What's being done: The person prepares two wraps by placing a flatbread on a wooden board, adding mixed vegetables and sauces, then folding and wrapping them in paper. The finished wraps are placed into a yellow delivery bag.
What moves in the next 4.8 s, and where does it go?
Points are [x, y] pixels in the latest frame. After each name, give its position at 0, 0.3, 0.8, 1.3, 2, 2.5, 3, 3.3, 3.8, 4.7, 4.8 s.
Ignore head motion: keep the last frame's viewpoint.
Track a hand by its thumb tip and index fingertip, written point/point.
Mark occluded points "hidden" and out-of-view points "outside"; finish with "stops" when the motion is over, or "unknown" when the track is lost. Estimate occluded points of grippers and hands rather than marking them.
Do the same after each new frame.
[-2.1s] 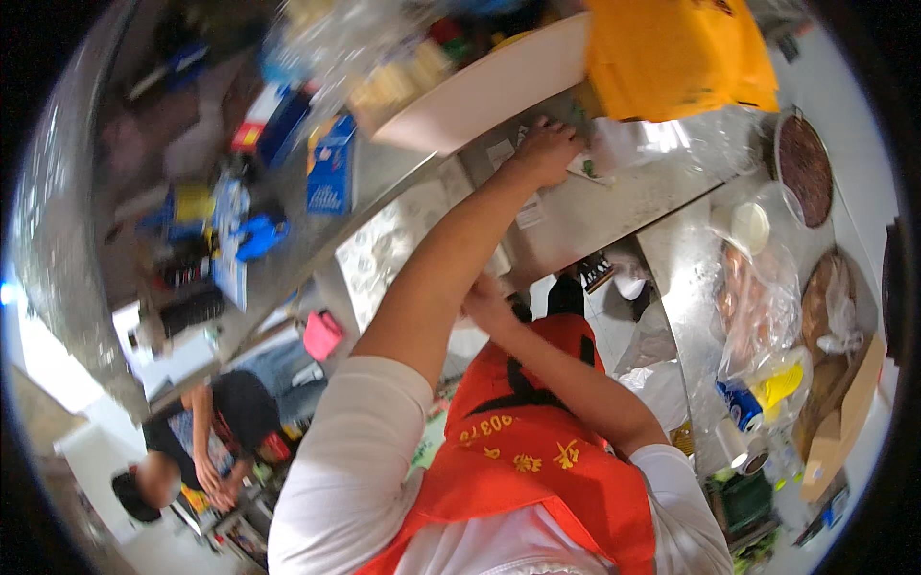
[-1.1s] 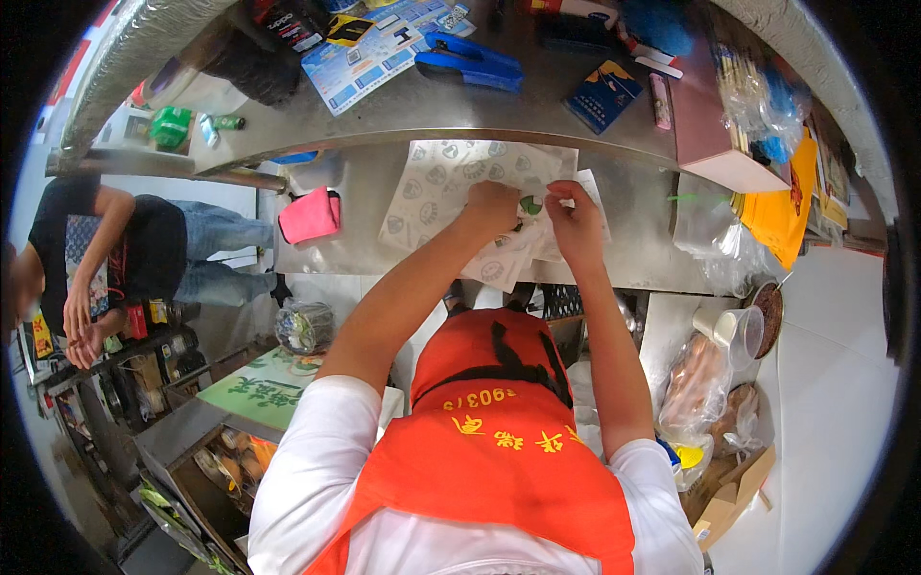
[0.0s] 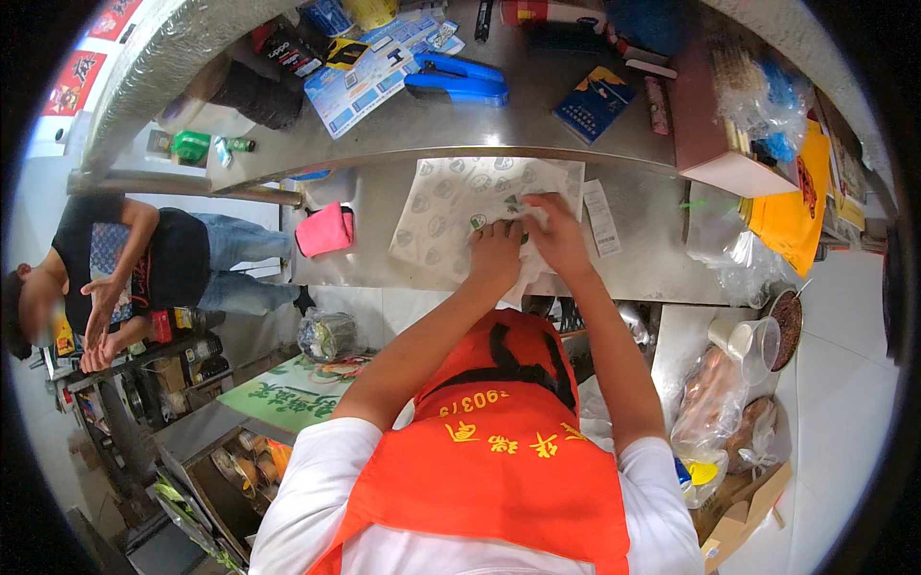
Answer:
paper-wrapped flatbread wrap: hidden hidden [444, 217] [423, 257] [450, 278] [433, 275] [450, 197] [520, 222] [501, 230] [495, 200] [494, 200]
clear plastic bag with green logo: [515, 206] [511, 199] [509, 224] [500, 220] [506, 219] [506, 219] [523, 212] [546, 196] [523, 213] [513, 213] [510, 212]
left hand: [518, 257]/[512, 226] [513, 262]/[509, 232] [456, 235]/[441, 217] [420, 248]/[436, 234] [449, 267]/[455, 245] [437, 279]/[446, 252] [476, 205]/[458, 176] [521, 241]/[510, 198] [516, 252]/[519, 220] [485, 219]/[468, 207] [477, 219]/[463, 210]
right hand: [532, 220]/[525, 201] [509, 209]/[500, 200] [519, 212]/[511, 203] [511, 224]/[512, 204] [461, 261]/[463, 243] [454, 279]/[457, 286] [540, 211]/[555, 192] [549, 198]/[549, 199] [544, 210]/[544, 206] stops

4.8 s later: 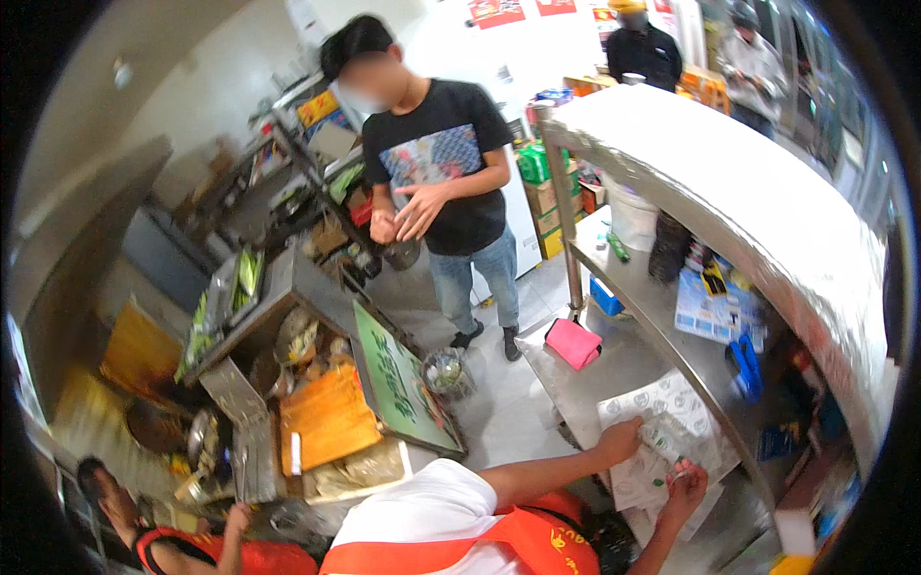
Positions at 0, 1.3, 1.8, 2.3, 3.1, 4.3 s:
clear plastic bag with green logo: [666, 454] [657, 458] [661, 451] [655, 436] [652, 441] hidden
left hand: [637, 439]/[635, 426] [662, 466]/[660, 462] [646, 421]/[646, 427] [646, 417]/[650, 414] [621, 461]/[648, 423] [652, 469]/[665, 482]
right hand: [681, 470]/[685, 466] [659, 450]/[670, 434] [667, 470]/[670, 461] [659, 450]/[667, 439] unknown

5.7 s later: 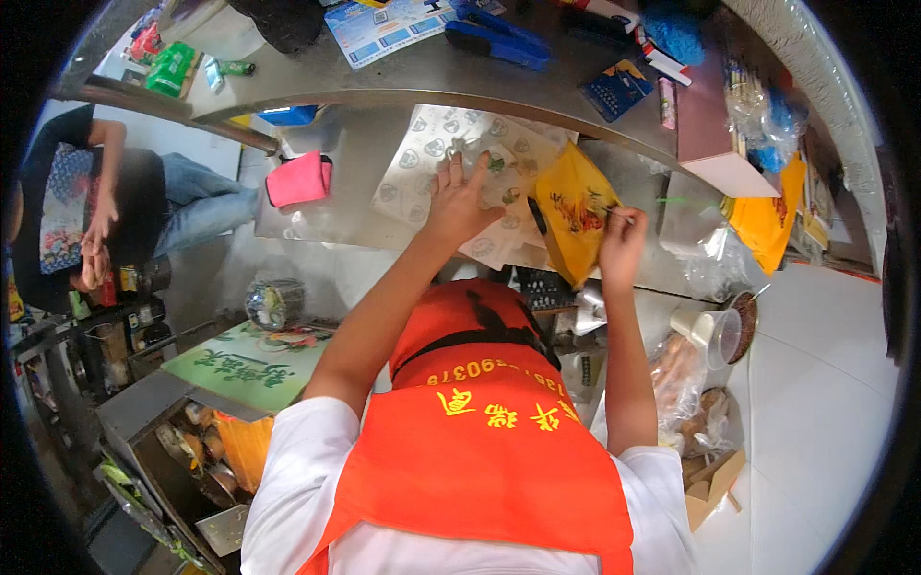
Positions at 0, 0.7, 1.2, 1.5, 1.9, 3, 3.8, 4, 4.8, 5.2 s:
paper-wrapped flatbread wrap: [482, 175] [466, 244] [495, 232] hidden hidden hidden hidden hidden hidden hidden
clear plastic bag with green logo: [497, 184] [467, 249] [498, 235] hidden hidden hidden hidden hidden hidden hidden
yellow delivery bag: [576, 211] [501, 194] [469, 185] [474, 174] [472, 197] [472, 197] [472, 197] [472, 197] [492, 176] [473, 182]
white paper receipt: [587, 202] [587, 202] [587, 202] [587, 202] [571, 225] [321, 115] [283, 218] [283, 224] [424, 162] [419, 203]
left hand: [496, 205]/[478, 158] [468, 213]/[486, 204] [489, 214]/[494, 198] [477, 218]/[474, 197] [391, 250]/[392, 238] [305, 137]/[307, 140] [282, 249]/[285, 250] [287, 233]/[290, 236] [406, 120]/[412, 116] [429, 185]/[434, 181]
right hand: [615, 213]/[619, 216] [470, 221]/[479, 206] [498, 227]/[496, 220] [441, 212]/[439, 194] [579, 284]/[578, 246] [323, 98]/[352, 80] [413, 219]/[419, 181] [528, 267]/[545, 256] [572, 215]/[567, 196] [551, 197]/[553, 191]

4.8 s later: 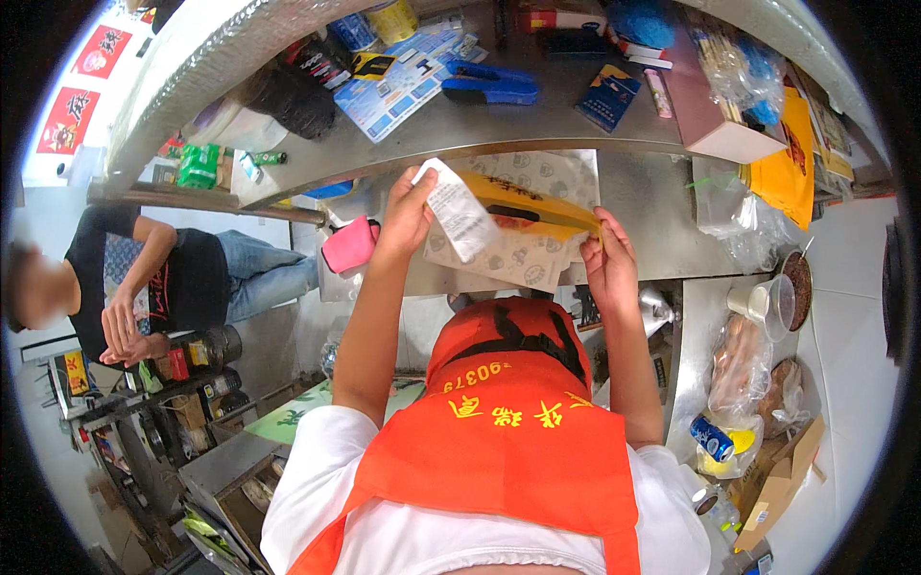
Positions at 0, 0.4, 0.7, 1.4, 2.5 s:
yellow delivery bag: [521, 208] [506, 217] [498, 200] [508, 211] [511, 211]
white paper receipt: [458, 210] [460, 250] [549, 244] [539, 233] [548, 259]
blue stapler: [489, 85] [489, 85] [489, 85] [487, 104] [573, 197]
left hand: [432, 175]/[437, 170] [467, 230]/[471, 225] [566, 209]/[557, 198] [478, 130]/[478, 86] [578, 214]/[572, 194]
right hand: [602, 225]/[595, 208] [581, 213]/[581, 206] [579, 192]/[568, 197] [568, 213]/[567, 213] [551, 235]/[563, 217]

